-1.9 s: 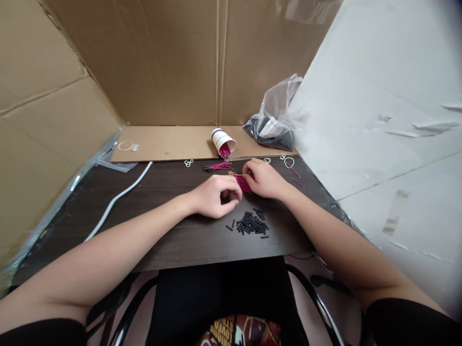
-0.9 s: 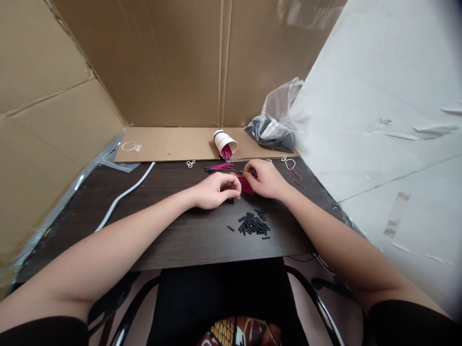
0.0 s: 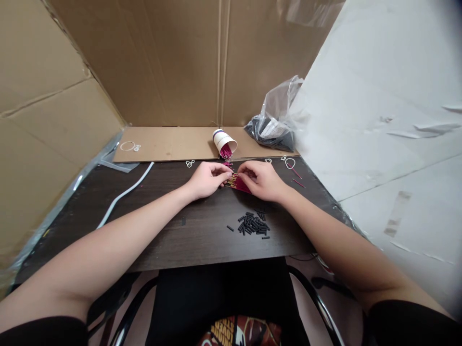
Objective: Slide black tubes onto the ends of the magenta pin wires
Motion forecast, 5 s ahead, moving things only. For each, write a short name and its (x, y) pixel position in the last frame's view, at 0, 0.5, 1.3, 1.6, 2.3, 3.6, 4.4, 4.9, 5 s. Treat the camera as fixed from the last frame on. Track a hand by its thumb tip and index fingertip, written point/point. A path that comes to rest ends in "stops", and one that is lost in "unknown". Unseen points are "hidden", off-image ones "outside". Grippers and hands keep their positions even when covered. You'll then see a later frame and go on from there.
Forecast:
magenta pin wire: (240, 173) (240, 174) (239, 175) (240, 175) (238, 175) (222, 167) hidden hidden hidden
short black tube: hidden hidden hidden hidden hidden hidden (242, 210) (238, 201) (238, 202)
magenta pin wire: hidden hidden hidden hidden hidden (242, 175) (242, 166) (240, 170) (240, 170)
left hand: (232, 176)/(234, 175) (233, 179)/(235, 178) (233, 179)/(235, 178) (233, 179)/(236, 178) (234, 179)/(236, 178) (213, 168)/(213, 171) (243, 212)/(242, 212) (238, 205)/(237, 200) (237, 209)/(236, 201)

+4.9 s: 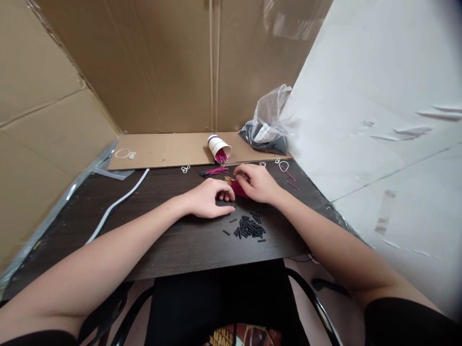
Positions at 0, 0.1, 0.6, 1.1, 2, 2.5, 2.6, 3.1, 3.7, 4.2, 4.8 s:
short black tube: (234, 205) (234, 205) (234, 207) (226, 173) (226, 176) (227, 177) (227, 178) (224, 176) hidden hidden hidden
magenta pin wire: (235, 174) (235, 174) (237, 173) (237, 171) (236, 175) (233, 178) (234, 178) (232, 178) (218, 171) (218, 172) hidden
left hand: (234, 209)/(233, 204) (233, 213)/(232, 205) (232, 204)/(230, 208) (225, 176)/(226, 174) (227, 179)/(228, 179) (228, 180)/(228, 182) (228, 181)/(229, 182) (227, 177)/(227, 179) (209, 172)/(208, 174) (209, 173)/(207, 172) (232, 213)/(231, 215)

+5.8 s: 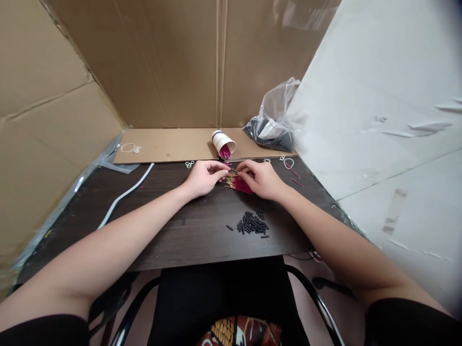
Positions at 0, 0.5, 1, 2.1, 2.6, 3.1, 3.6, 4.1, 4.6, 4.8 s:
magenta pin wire: (239, 171) (238, 172) (238, 174) (238, 175) (238, 175) (221, 164) (219, 167) hidden hidden hidden
short black tube: (230, 228) (230, 228) (230, 228) (230, 228) (230, 228) (230, 228) (230, 228) (230, 228) (234, 220) (236, 208)
magenta pin wire: hidden hidden hidden hidden hidden hidden (251, 174) (249, 163) (246, 166) (244, 168)
left hand: (230, 174)/(230, 171) (230, 174)/(231, 174) (231, 175)/(231, 174) (233, 177)/(233, 176) (233, 176)/(232, 176) (213, 163)/(212, 165) (208, 166)/(208, 169) (241, 210)/(237, 205) (236, 221)/(234, 221) (236, 208)/(233, 212)
right hand: (240, 173)/(238, 175) (239, 175)/(238, 176) (240, 175)/(239, 177) (238, 177)/(240, 180) (238, 177)/(240, 180) (248, 167)/(249, 157) (252, 174)/(254, 177) (251, 166)/(251, 169) (248, 167)/(245, 170) (246, 169)/(241, 170)

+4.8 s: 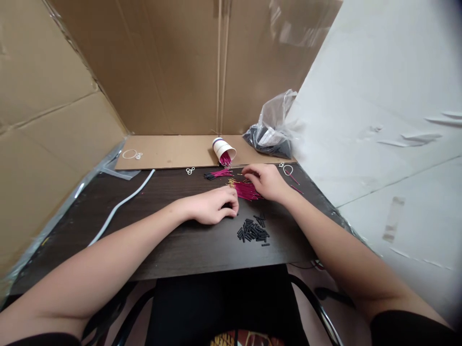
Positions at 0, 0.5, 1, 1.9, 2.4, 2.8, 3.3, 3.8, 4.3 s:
short black tube: (237, 214) (237, 208) (238, 199) (229, 177) (231, 177) (233, 180) (229, 177) hidden hidden
magenta pin wire: (244, 174) (245, 175) (243, 176) (240, 179) (239, 179) (237, 180) (236, 177) (221, 173) (221, 173)
left hand: (236, 215)/(233, 218) (240, 218)/(234, 210) (237, 200)/(233, 204) (230, 180)/(231, 179) (231, 182)/(231, 181) (232, 183)/(234, 183) (229, 180)/(229, 180) (211, 172)/(212, 175) (213, 172)/(213, 173)
right hand: (246, 175)/(242, 177) (246, 175)/(244, 179) (242, 176)/(246, 178) (241, 177)/(242, 181) (240, 179)/(241, 182) (238, 180)/(240, 184) (238, 179)/(239, 175) (253, 176)/(252, 177) (253, 174)/(253, 177)

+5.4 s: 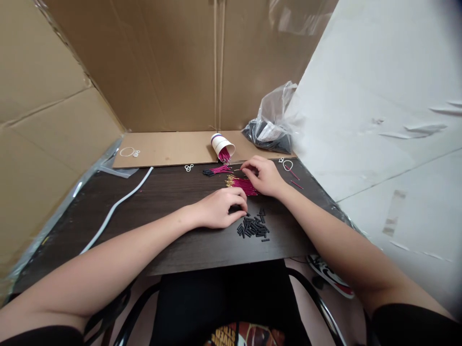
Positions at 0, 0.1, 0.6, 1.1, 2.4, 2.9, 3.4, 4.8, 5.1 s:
short black tube: (247, 213) (247, 214) (244, 210) (228, 172) (230, 175) (231, 176) (232, 177) hidden hidden
magenta pin wire: (243, 169) (242, 170) (243, 170) (241, 172) (240, 175) (238, 176) (238, 177) (222, 169) (222, 171)
left hand: (245, 214)/(247, 216) (244, 213)/(245, 215) (241, 210)/(243, 213) (229, 175)/(226, 176) (230, 177)/(228, 179) (230, 179)/(230, 181) (230, 180)/(230, 181) (212, 172)/(211, 173) (212, 174)/(211, 177)
right hand: (244, 169)/(243, 173) (243, 169)/(243, 173) (243, 169)/(243, 174) (243, 172)/(242, 176) (243, 175)/(242, 178) (242, 176)/(240, 179) (242, 177)/(238, 179) (253, 169)/(254, 161) (252, 176)/(252, 176)

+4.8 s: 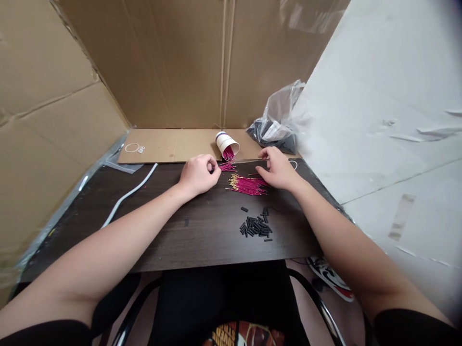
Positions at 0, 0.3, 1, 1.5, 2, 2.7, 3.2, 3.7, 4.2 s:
short black tube: (245, 209) (245, 209) (245, 209) (245, 207) (233, 175) (234, 173) (236, 175) stops
magenta pin wire: hidden (254, 176) (252, 166) (248, 166) (245, 169) (244, 174) (242, 176) stops
left hand: (215, 170)/(214, 171) (215, 172)/(214, 175) (237, 188)/(237, 188) (242, 207)/(244, 209) (232, 177)/(233, 177) (232, 176)/(234, 176) (235, 178)/(236, 179) stops
right hand: (257, 169)/(258, 160) (255, 175)/(255, 175) (253, 168)/(251, 168) (250, 168)/(248, 169) (246, 170)/(248, 171) (245, 173)/(247, 176) (245, 176)/(244, 179) (243, 176)/(244, 180) (242, 178)/(242, 177)

